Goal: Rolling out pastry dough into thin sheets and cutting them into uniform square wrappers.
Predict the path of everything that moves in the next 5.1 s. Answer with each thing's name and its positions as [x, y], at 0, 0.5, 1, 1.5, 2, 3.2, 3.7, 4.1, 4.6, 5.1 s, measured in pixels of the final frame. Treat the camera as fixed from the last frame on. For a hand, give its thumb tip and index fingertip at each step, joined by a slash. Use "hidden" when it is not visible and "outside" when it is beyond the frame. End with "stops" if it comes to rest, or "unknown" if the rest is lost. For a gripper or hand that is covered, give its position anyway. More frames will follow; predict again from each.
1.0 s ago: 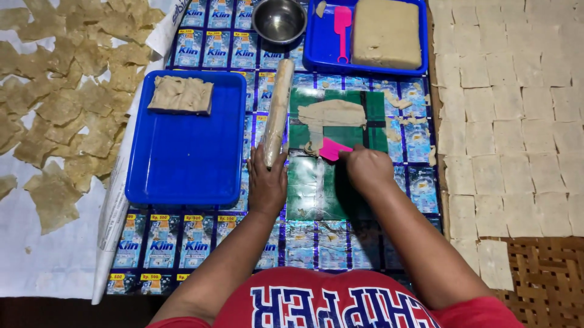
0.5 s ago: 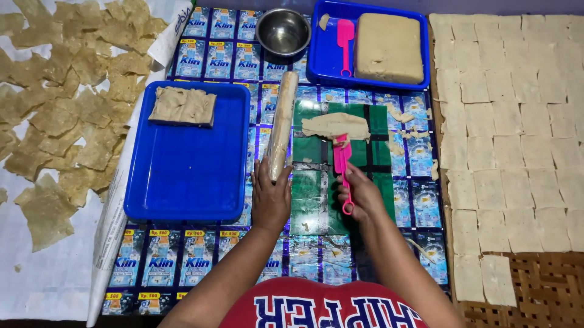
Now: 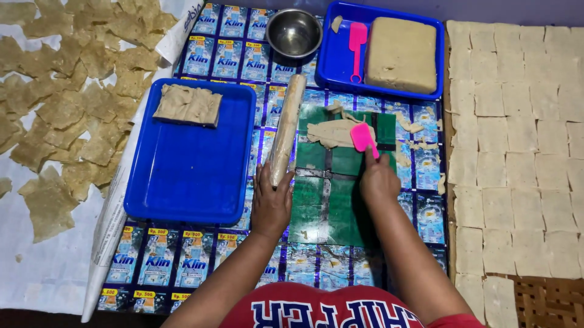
cream rolling pin: [287, 129] [288, 130] [286, 129] [288, 130] [287, 129] [291, 122] [302, 117] [346, 135] [351, 134] [357, 139]
pink plastic spatula: [372, 154] [326, 171] [325, 153] [323, 154] [364, 156] [385, 143] [437, 159] [440, 160] [445, 162] [445, 162]
thin piece of dough: [339, 134] [342, 135] [346, 135] [346, 134] [357, 134] [363, 139] [359, 140] [359, 146] [353, 150] [354, 156]
left hand: [292, 188]/[293, 172] [292, 187]/[293, 173] [292, 187]/[292, 172] [293, 188]/[293, 173] [293, 189]/[293, 174] [341, 140]/[349, 138] [288, 158]/[277, 127] [332, 147]/[344, 124] [337, 114]/[327, 118] [336, 121]/[329, 124]
right hand: [372, 172]/[368, 149] [330, 191]/[319, 167] [327, 170]/[323, 149] [323, 172]/[317, 151] [367, 161]/[363, 151] [397, 149]/[384, 141] [433, 164]/[440, 149] [392, 110]/[395, 115] [386, 119]/[390, 125] [391, 124]/[397, 134]

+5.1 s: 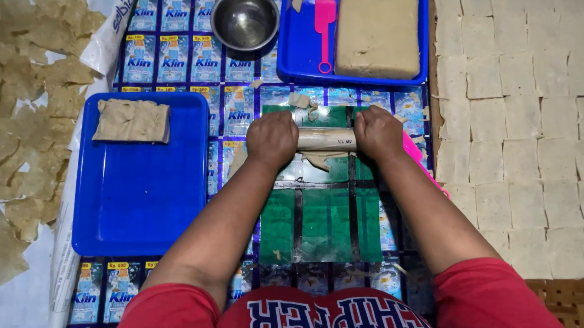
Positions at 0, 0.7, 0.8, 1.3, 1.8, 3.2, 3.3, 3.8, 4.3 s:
cream rolling pin: [319, 138] [321, 146] [322, 146] [321, 168] [345, 169] [313, 153] [312, 156] [307, 181] [310, 155]
thin piece of dough: [324, 152] [325, 141] [326, 138] [336, 144] [353, 150] [316, 141] [316, 142] [317, 156] [319, 167]
left hand: [293, 121]/[287, 125] [290, 124]/[287, 95] [291, 124]/[291, 99] [318, 132]/[322, 103] [353, 127]/[357, 106] [282, 128]/[278, 98] [282, 132]/[279, 103] [285, 174]/[280, 151] [281, 120]/[269, 94]
right hand: [356, 115]/[365, 125] [346, 112]/[352, 83] [348, 115]/[350, 90] [324, 203]/[341, 171] [352, 216]/[362, 186] [338, 111]/[342, 91] [338, 120]/[340, 95] [336, 170]/[340, 142] [336, 109]/[341, 85]

